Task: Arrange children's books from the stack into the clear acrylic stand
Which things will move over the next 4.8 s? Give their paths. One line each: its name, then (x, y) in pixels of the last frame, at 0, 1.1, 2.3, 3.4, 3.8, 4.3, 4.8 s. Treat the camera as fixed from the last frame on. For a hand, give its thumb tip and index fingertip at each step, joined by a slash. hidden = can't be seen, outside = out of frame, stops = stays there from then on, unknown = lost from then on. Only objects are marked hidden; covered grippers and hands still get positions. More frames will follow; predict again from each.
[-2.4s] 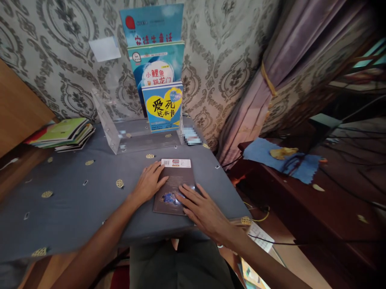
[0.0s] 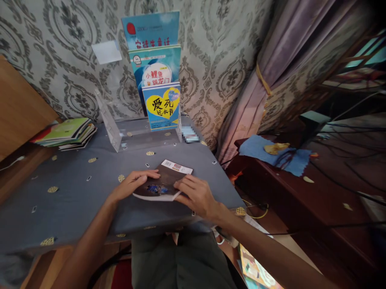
dark blue paperback with gold title and brown back: (164, 181) (173, 178) (175, 180) (176, 176) stops
left hand: (149, 175)/(159, 178) (160, 166)/(157, 162) (160, 169)/(161, 162) (188, 191)/(195, 187) (189, 201)/(200, 199) (182, 207)/(191, 200) (158, 220)/(166, 212)
right hand: (171, 197)/(172, 189) (178, 152)/(181, 156) (181, 158)/(172, 154) (182, 150)/(176, 149) (182, 152)/(176, 150) (181, 157)/(174, 153) (152, 217)/(144, 193)

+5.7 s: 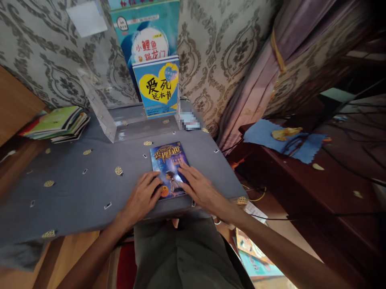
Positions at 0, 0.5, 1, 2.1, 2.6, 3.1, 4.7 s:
dark blue paperback with gold title and brown back: (171, 169) (174, 171) (173, 169) (164, 155) (164, 158) (163, 162) (153, 139)
left hand: (161, 186)/(164, 186) (157, 163)/(157, 164) (153, 152)/(148, 148) (147, 133)/(153, 138) (148, 134)/(156, 140) (153, 137)/(158, 143) (134, 134)/(139, 138)
right hand: (180, 183)/(174, 168) (173, 152)/(170, 143) (174, 151)/(173, 142) (171, 132)/(167, 136) (174, 140)/(166, 140) unknown

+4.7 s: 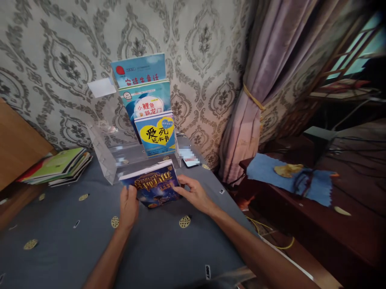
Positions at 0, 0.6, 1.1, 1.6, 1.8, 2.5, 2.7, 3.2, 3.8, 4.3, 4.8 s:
dark blue paperback with gold title and brown back: (153, 185) (158, 182) (157, 186) (154, 200) (156, 202) (163, 195) (166, 187) (167, 181) (164, 168) (162, 155) (162, 154)
left hand: (133, 182)/(138, 184) (158, 195)/(154, 187) (156, 199)/(155, 189) (148, 210)/(161, 194) (155, 203)/(159, 195) (143, 185)/(152, 178) (148, 178)/(155, 171) (151, 177)/(158, 169) (152, 167)/(155, 165) (152, 163)/(149, 157) (153, 161)/(143, 152)
right hand: (173, 186)/(170, 184) (176, 190)/(176, 185) (177, 192)/(181, 191) (176, 197)/(170, 190) (175, 197)/(169, 186) (178, 183)/(172, 180) (179, 177)/(174, 174) (179, 178)/(175, 169) (177, 168)/(175, 158) (176, 157)/(174, 152) (176, 158)/(175, 149)

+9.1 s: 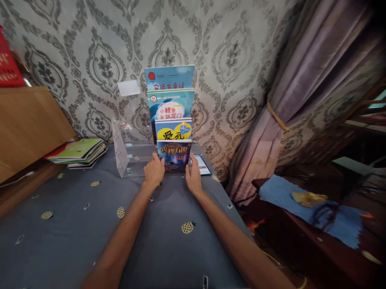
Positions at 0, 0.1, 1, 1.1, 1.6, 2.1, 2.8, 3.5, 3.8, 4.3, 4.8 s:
left hand: (162, 159)/(157, 158) (162, 159)/(157, 159) (160, 156)/(159, 160) (160, 156)/(159, 160) (161, 156)/(158, 159) (162, 157)/(158, 160) (165, 163)/(157, 158) (108, 169)/(110, 165) (79, 158)/(77, 157) (80, 159)/(78, 157) (80, 158)/(82, 157)
right hand: (188, 165)/(188, 153) (188, 164)/(188, 154) (187, 165)/(187, 155) (187, 165)/(187, 155) (187, 165)/(188, 155) (187, 165)/(188, 155) (186, 165)/(189, 155) (186, 183)/(192, 174) (183, 183)/(188, 173) stops

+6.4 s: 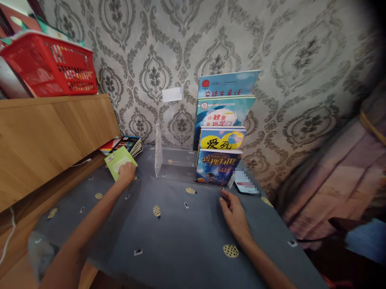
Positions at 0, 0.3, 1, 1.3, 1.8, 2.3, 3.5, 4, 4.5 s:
thin lime green book: (121, 163) (127, 177) (131, 183) (132, 189) (140, 203) (162, 222) (220, 235) stops
left hand: (133, 171)/(132, 168) (141, 183)/(139, 182) (128, 172)/(126, 172) (131, 176)/(128, 173) (141, 186)/(140, 180) (164, 200)/(164, 190) (203, 203)/(206, 204) (197, 199)/(202, 200) (198, 198)/(203, 199)
right hand: (221, 197)/(219, 191) (220, 197)/(218, 191) (220, 198)/(218, 191) (219, 198)/(217, 191) (218, 200)/(215, 191) (213, 204)/(206, 198) (206, 213)/(200, 202) (229, 210)/(221, 201) (236, 207)/(226, 199)

